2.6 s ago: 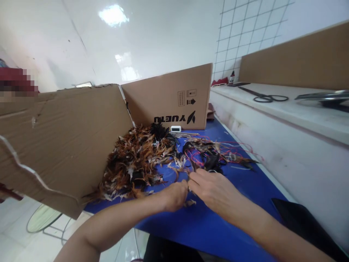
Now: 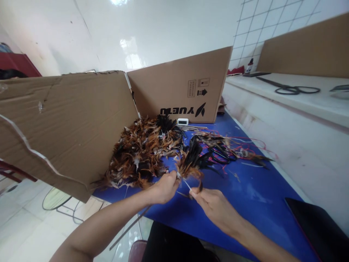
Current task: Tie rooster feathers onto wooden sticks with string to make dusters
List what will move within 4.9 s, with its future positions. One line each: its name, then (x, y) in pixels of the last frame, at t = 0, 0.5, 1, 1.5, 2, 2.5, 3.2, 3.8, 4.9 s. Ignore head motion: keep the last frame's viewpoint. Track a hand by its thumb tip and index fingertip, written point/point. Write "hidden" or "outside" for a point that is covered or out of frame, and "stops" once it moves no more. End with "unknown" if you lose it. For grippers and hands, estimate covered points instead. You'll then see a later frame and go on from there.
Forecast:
feather duster on wooden stick: (185, 168) (201, 198) (196, 178) (188, 170) (185, 166) (190, 168) (194, 166) (197, 165) (201, 163)
left hand: (179, 181)/(178, 182) (181, 201)/(186, 199) (188, 191)/(186, 192) (188, 178)/(185, 183) (186, 176)/(183, 178) (189, 179)/(187, 180) (195, 175)/(193, 179) (195, 176)/(195, 172) (199, 173)/(201, 171)
right hand: (196, 193)/(194, 203) (195, 184)/(197, 192) unknown

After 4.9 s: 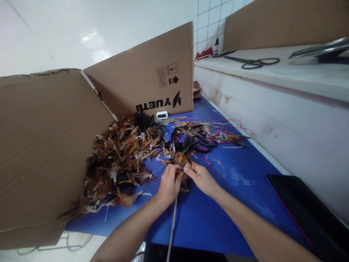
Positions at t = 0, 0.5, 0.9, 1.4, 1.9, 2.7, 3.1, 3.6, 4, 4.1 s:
feather duster on wooden stick: (181, 161) (179, 162) (180, 164) (181, 165) (184, 168) (185, 167) stops
left hand: (180, 173)/(182, 170) (181, 174)/(184, 175) (178, 172)/(181, 176) (177, 172)/(179, 176) (180, 175)/(181, 175) (182, 175)/(181, 176) (182, 175)/(179, 175) (184, 177)/(186, 178) (186, 180)/(187, 180) (185, 180)/(187, 181)
right hand: (185, 168)/(185, 173) (183, 169)/(184, 174) (182, 171)/(184, 177) (182, 175)/(184, 180) (183, 179)/(184, 185) (183, 178)/(186, 185) (183, 178)/(184, 185) (184, 179)/(185, 186) (182, 179)/(183, 184) (182, 179)/(182, 183)

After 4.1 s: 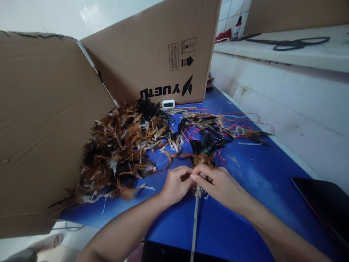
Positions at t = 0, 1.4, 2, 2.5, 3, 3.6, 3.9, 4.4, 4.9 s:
left hand: (198, 176)/(198, 178) (197, 177)/(192, 176) (193, 180)/(198, 181) (194, 183)/(199, 182) (193, 182)/(197, 183) stops
right hand: (194, 175)/(194, 180) (199, 179)/(196, 183) (199, 174)/(193, 175) (199, 174)/(197, 175) (202, 174)/(194, 168) (205, 171)/(201, 173) (200, 173)/(193, 171) (202, 171)/(199, 172) (200, 171)/(199, 173)

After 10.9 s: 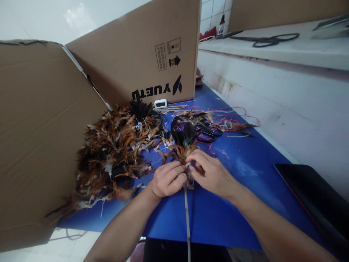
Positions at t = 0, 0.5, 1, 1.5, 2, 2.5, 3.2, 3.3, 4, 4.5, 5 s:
left hand: (183, 176)/(186, 177) (181, 171)/(181, 169) (182, 166)/(177, 164) (176, 163)/(177, 162) (174, 162)/(179, 161) (178, 161)/(177, 163) (180, 162)/(178, 163) (181, 163)/(177, 161) (185, 166)/(184, 166) stops
right hand: (193, 166)/(186, 163) (192, 165)/(185, 168) (190, 163)/(190, 168) (189, 161)/(191, 165) (190, 160)/(193, 163) (190, 161)/(194, 163) (186, 164)/(187, 168) (186, 164)/(186, 169) (187, 165)/(184, 169) (189, 165)/(182, 164) (189, 164)/(186, 167)

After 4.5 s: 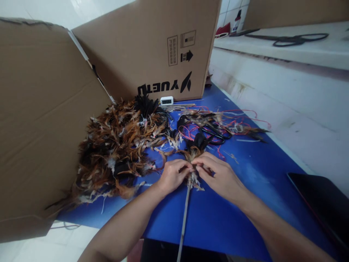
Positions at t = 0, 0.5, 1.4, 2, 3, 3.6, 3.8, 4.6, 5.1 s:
feather duster on wooden stick: (193, 159) (194, 159) (194, 160) (195, 158) (195, 159) (194, 160) (195, 160) (196, 157) (191, 146)
left hand: (193, 169)/(194, 170) (193, 169)/(192, 170) (190, 169)/(189, 170) (190, 166)/(190, 168) (191, 167)/(193, 165) (189, 166)/(188, 163) (189, 166)/(188, 164) (190, 162)/(182, 157) (193, 160)/(190, 162)
right hand: (198, 167)/(190, 165) (199, 166)/(194, 169) (197, 165)/(190, 162) (195, 165)/(193, 165) (197, 164)/(195, 167) (199, 166)/(198, 166) (199, 166)/(198, 166) (199, 160)/(200, 161) (201, 155)/(198, 156)

